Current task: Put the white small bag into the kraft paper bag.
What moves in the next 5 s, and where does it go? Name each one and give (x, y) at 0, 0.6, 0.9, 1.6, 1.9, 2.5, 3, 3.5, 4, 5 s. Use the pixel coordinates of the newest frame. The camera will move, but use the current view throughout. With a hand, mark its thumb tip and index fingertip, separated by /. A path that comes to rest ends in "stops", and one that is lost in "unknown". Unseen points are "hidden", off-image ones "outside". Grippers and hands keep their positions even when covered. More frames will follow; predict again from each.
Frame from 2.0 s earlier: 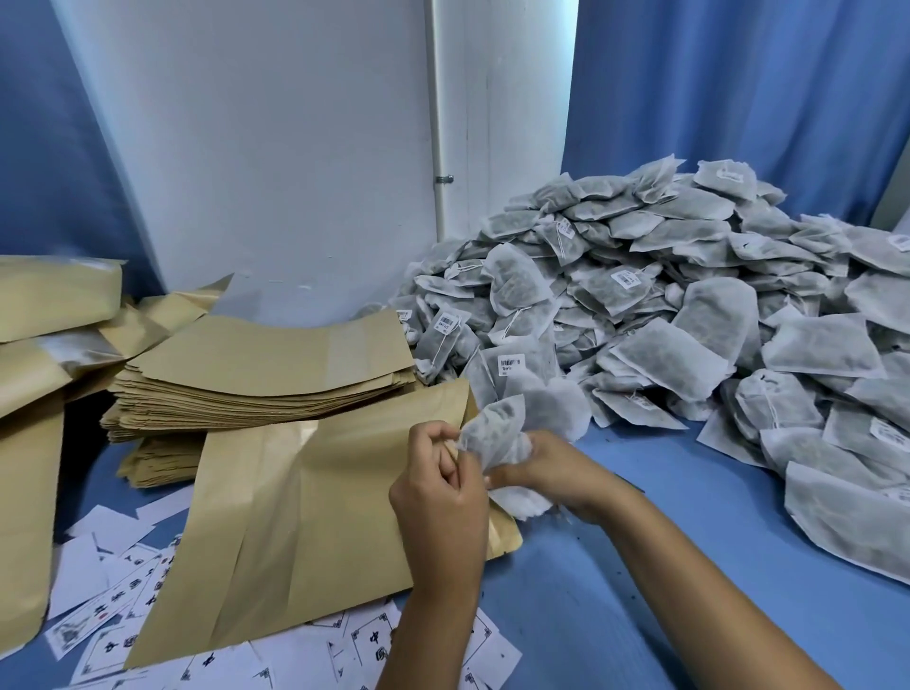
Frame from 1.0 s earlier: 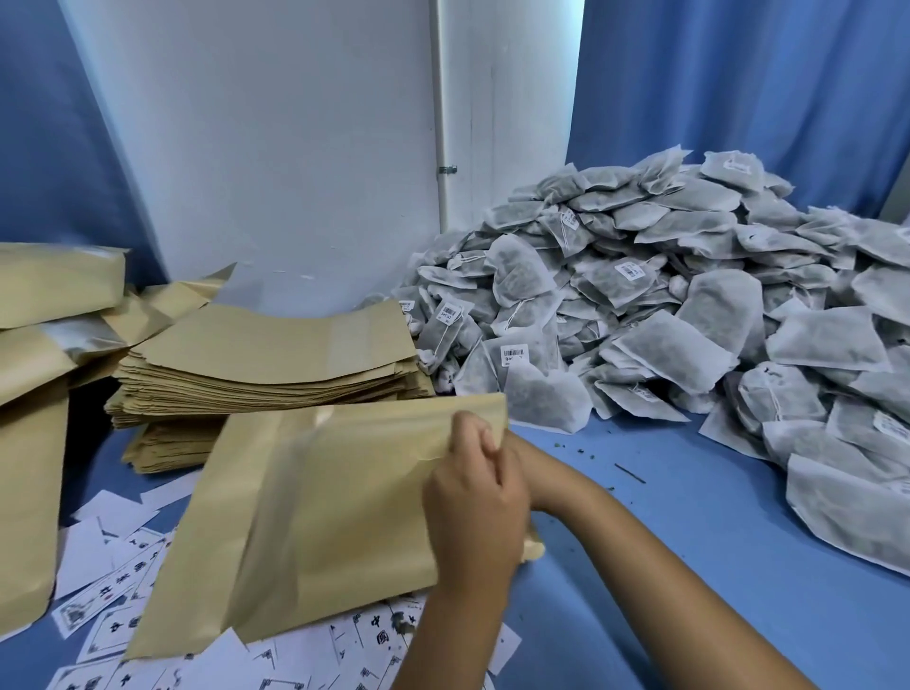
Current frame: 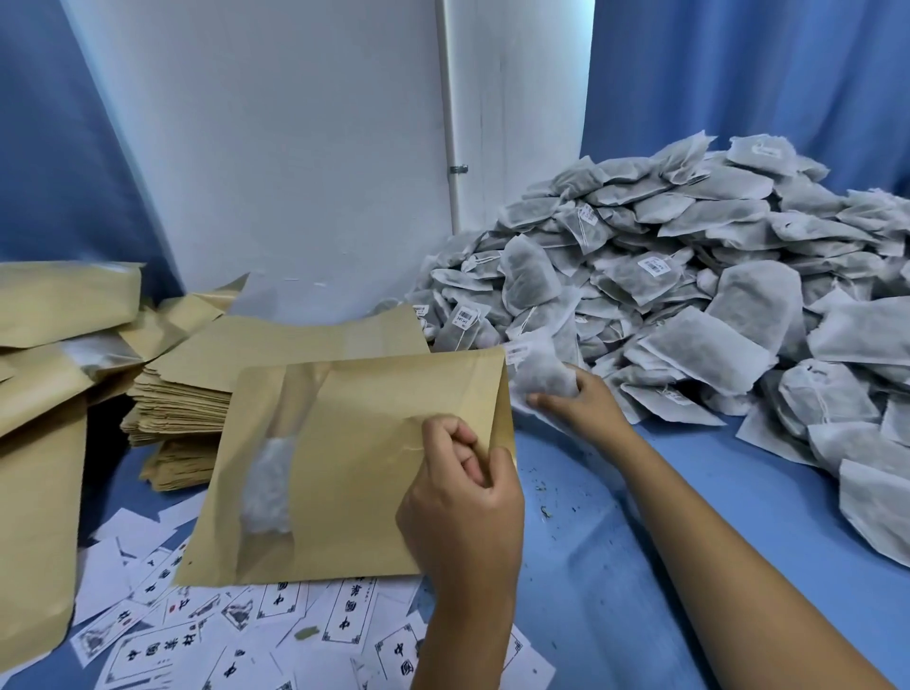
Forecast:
kraft paper bag with window: (353, 467) (335, 470) (329, 484) (206, 532) (228, 542) (154, 594) (143, 592) (155, 590) (134, 587) (162, 581)
bunch of white sachets: (537, 373) (519, 380) (585, 389) (443, 420) hidden hidden hidden hidden hidden hidden
white sachet with tag: hidden hidden hidden (446, 496) (433, 471) (418, 445) (394, 469) (376, 497) hidden hidden
white printed label: hidden hidden hidden hidden hidden hidden hidden hidden (394, 521) (365, 484)
left hand: (483, 455)/(472, 444) (483, 450)/(462, 452) (475, 460)/(474, 491) (325, 398)/(325, 463) (390, 411)/(359, 480) (324, 487)/(301, 542) (327, 495)/(299, 548) (317, 498)/(305, 554) (269, 506)/(268, 555) (305, 506)/(297, 561)
right hand: (524, 403)/(534, 383) (500, 404)/(524, 381) (600, 378)/(570, 360) (454, 422)/(440, 399) (388, 412)/(390, 431) (424, 491)/(428, 439) (406, 453)/(398, 469) (367, 495)/(362, 506) (386, 550)/(378, 529) (370, 473)/(371, 484)

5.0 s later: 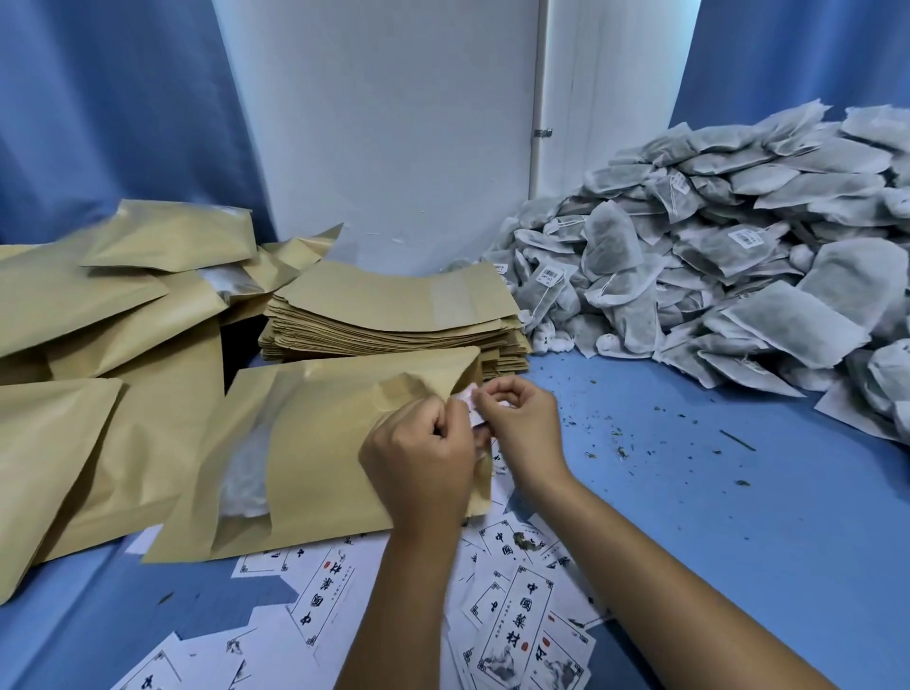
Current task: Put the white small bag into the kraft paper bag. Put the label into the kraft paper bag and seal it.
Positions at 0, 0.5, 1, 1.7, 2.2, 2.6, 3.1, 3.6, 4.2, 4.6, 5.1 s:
kraft paper bag with window: (334, 448) (380, 443) (381, 440) (377, 444) (378, 446) (399, 450) (381, 452) (409, 410) (482, 356) (467, 355) (462, 356)
white printed label: (473, 404) hidden hidden (494, 472) hidden hidden hidden hidden hidden hidden hidden
left hand: (436, 410)/(436, 448) (456, 413)/(454, 449) (464, 416)/(455, 456) (465, 414)/(444, 458) (463, 418)/(447, 461) (489, 427)/(473, 469) (503, 431)/(491, 435) (503, 407)/(499, 441) (496, 429)/(492, 426) (474, 439)/(469, 435) (471, 438)/(467, 432)
right hand: (476, 396)/(481, 404) (470, 443)/(470, 441) (468, 464)/(466, 457) (488, 487)/(460, 471) (481, 482)/(495, 495) (504, 457)/(497, 447) (508, 378)/(492, 407) (534, 364)/(519, 374) (581, 366)/(575, 372) (581, 381)/(586, 393) (539, 389)/(544, 398)

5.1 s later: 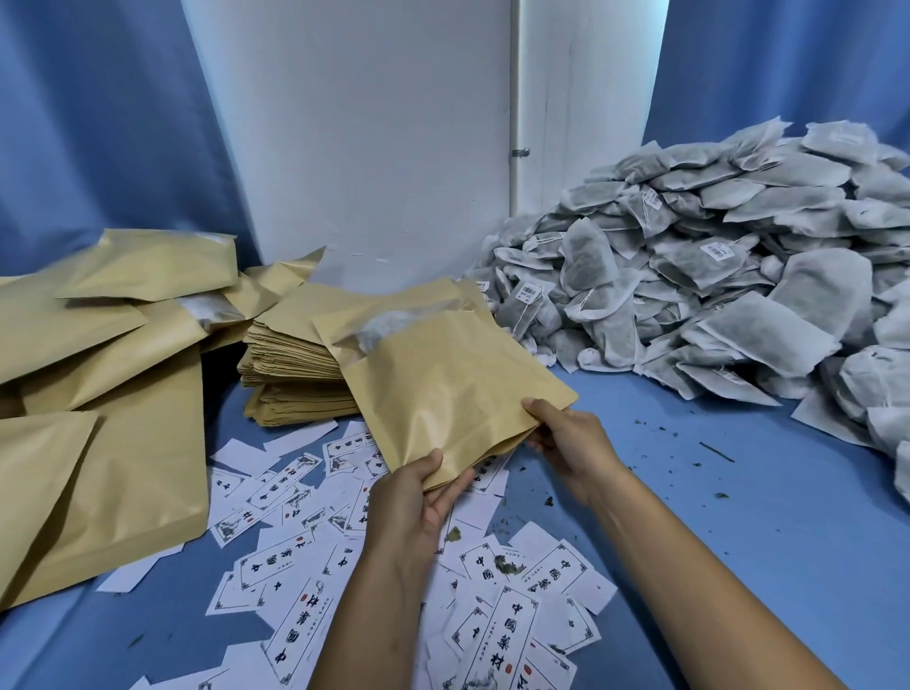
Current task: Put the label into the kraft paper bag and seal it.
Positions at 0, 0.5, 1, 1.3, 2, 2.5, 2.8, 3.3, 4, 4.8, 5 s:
kraft paper bag with window: (441, 377) (441, 378) (449, 374) (449, 376) (455, 369) (449, 370) (450, 372) (457, 372) (464, 376) (463, 371) (467, 365)
left hand: (451, 460)/(446, 453) (454, 462)/(449, 454) (454, 452)/(457, 466) (455, 450)/(462, 470) (452, 445)/(467, 478) (446, 448)/(457, 476) (450, 451)/(460, 481) (449, 454)/(458, 480) (450, 463)/(456, 490) (442, 453)/(441, 460) (449, 438)/(426, 431)
right hand: (519, 407)/(523, 416) (492, 424)/(500, 432) (491, 423)/(496, 429) (462, 457)/(473, 460) (468, 445)/(489, 460) (491, 422)/(496, 425) (511, 410)/(515, 415) (530, 403)/(532, 403) (566, 392)/(579, 401) (554, 394)/(553, 400) (555, 401)/(551, 410)

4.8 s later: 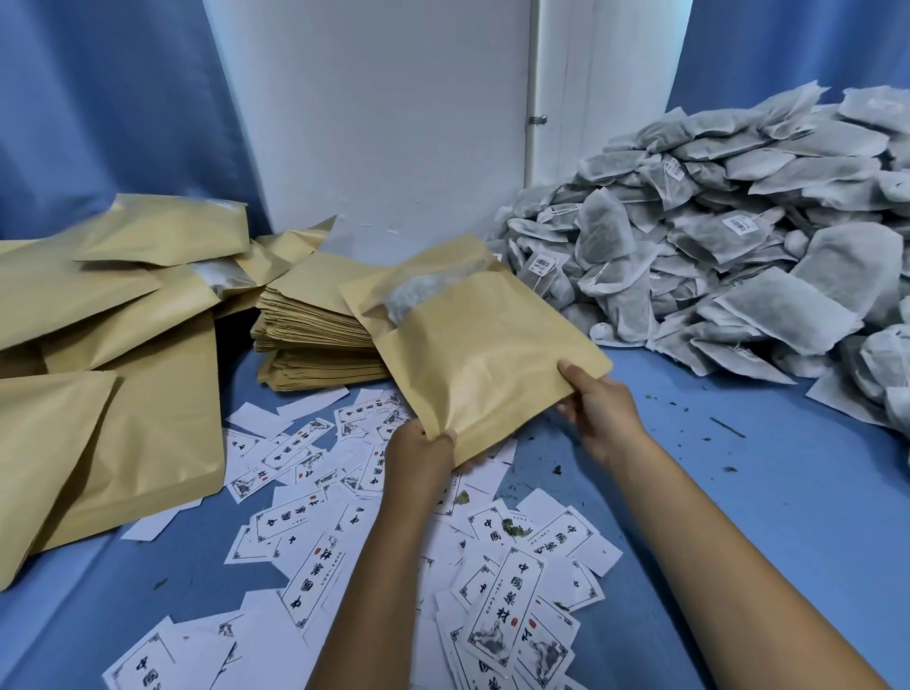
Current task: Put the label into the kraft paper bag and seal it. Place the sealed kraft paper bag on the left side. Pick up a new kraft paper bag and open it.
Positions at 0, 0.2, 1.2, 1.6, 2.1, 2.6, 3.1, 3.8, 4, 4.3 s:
kraft paper bag with window: (472, 344) (476, 338) (118, 231) stops
kraft paper bag with window: (316, 280) (316, 280) (316, 280) (357, 288) (299, 331) (324, 244) (456, 440) (437, 473) (433, 481) (425, 486)
left hand: (451, 421)/(450, 427) (458, 406)/(435, 399) outside (86, 330)/(82, 330) (265, 347)/(272, 350) (533, 333)/(512, 286) (612, 415)/(566, 397) (566, 417)/(559, 447) (555, 418)/(552, 446) (558, 423)/(551, 450)
right hand: (564, 365)/(563, 371) (565, 372)/(560, 380) (84, 322)/(117, 288) (310, 338)/(343, 321) (285, 405)/(271, 389) (515, 320)/(501, 320) (571, 392)/(530, 412) (572, 421)/(581, 436) (571, 423)/(585, 433) (562, 423)/(582, 440)

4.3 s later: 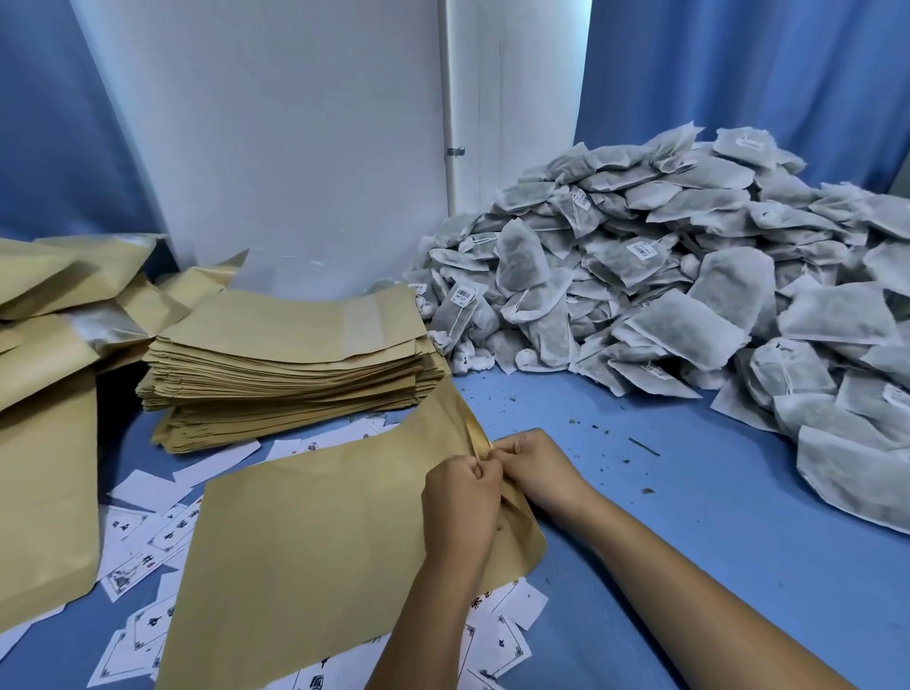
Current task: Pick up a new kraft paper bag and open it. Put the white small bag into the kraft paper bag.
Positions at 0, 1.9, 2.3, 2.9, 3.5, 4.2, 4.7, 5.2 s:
kraft paper bag with window: (334, 555) (383, 464) (387, 490) (361, 483) (426, 436) (360, 497) (304, 509) (307, 503)
bunch of white sachets: (687, 329) (687, 329) (687, 329) (687, 329) (654, 330) (580, 364) (519, 435) (523, 364)
white sachet with tag: hidden hidden hidden hidden hidden (681, 465) (571, 547) (571, 547)
left hand: (483, 461)/(475, 493) (523, 529)/(518, 525) (543, 470)/(542, 491) (486, 360)/(472, 353) (520, 357)/(517, 367) (485, 376)/(479, 404) (439, 387)/(426, 415) (442, 379)/(428, 412)
right hand: (488, 460)/(505, 479) (480, 480)/(480, 487) unknown

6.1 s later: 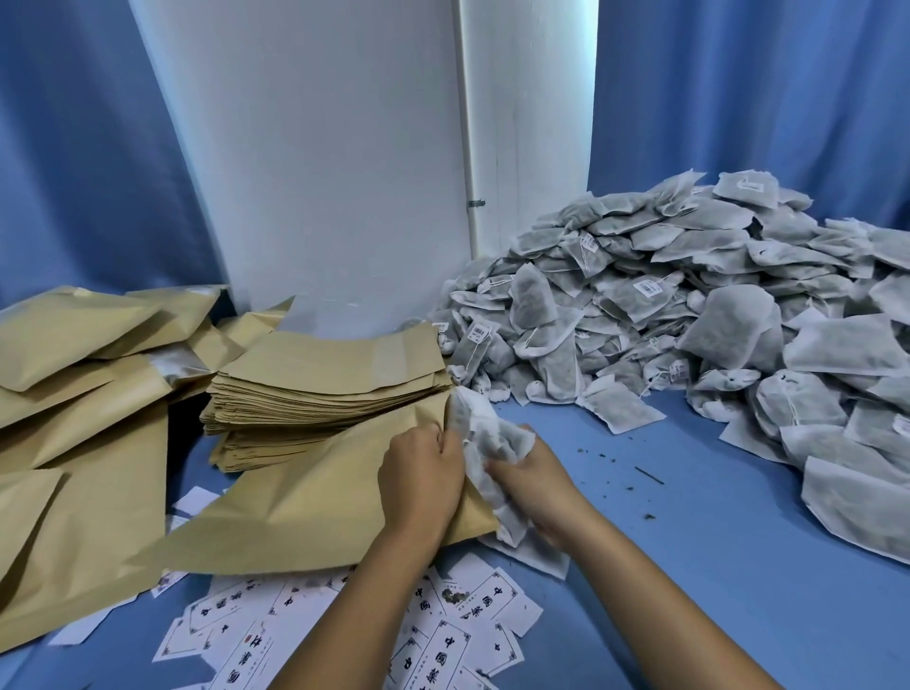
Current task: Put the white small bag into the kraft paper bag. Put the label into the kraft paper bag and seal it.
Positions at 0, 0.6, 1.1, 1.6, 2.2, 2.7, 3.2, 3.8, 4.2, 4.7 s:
kraft paper bag with window: (327, 498) (325, 533) (308, 492) (357, 496) (351, 490) (255, 510) (264, 541) (238, 576) stops
white sachet with tag: (537, 552) (537, 552) (537, 552) (585, 409) (569, 382) (426, 483) hidden hidden hidden hidden
white sachet: (619, 404) (619, 404) (619, 404) (644, 405) (548, 349) (410, 408) hidden hidden hidden hidden
white printed label: hidden hidden hidden hidden hidden hidden (434, 669) (435, 675) (424, 567) (449, 450)
left hand: (446, 424)/(441, 465) (443, 426)/(436, 469) (409, 395)/(401, 420) (467, 404)/(459, 432) (469, 405)/(457, 437) (396, 400)/(379, 445) (397, 422)/(377, 461) (375, 444)/(358, 480) (365, 449)/(341, 486) (378, 476)/(359, 512)
right hand: (481, 459)/(464, 448) (442, 451)/(438, 461) (439, 423)/(436, 427) (567, 409)/(591, 394) (538, 370)/(544, 353) (415, 443)/(395, 436) (409, 480)/(399, 497) (444, 642)/(428, 613) (455, 536)/(451, 529) (481, 431)/(479, 432)

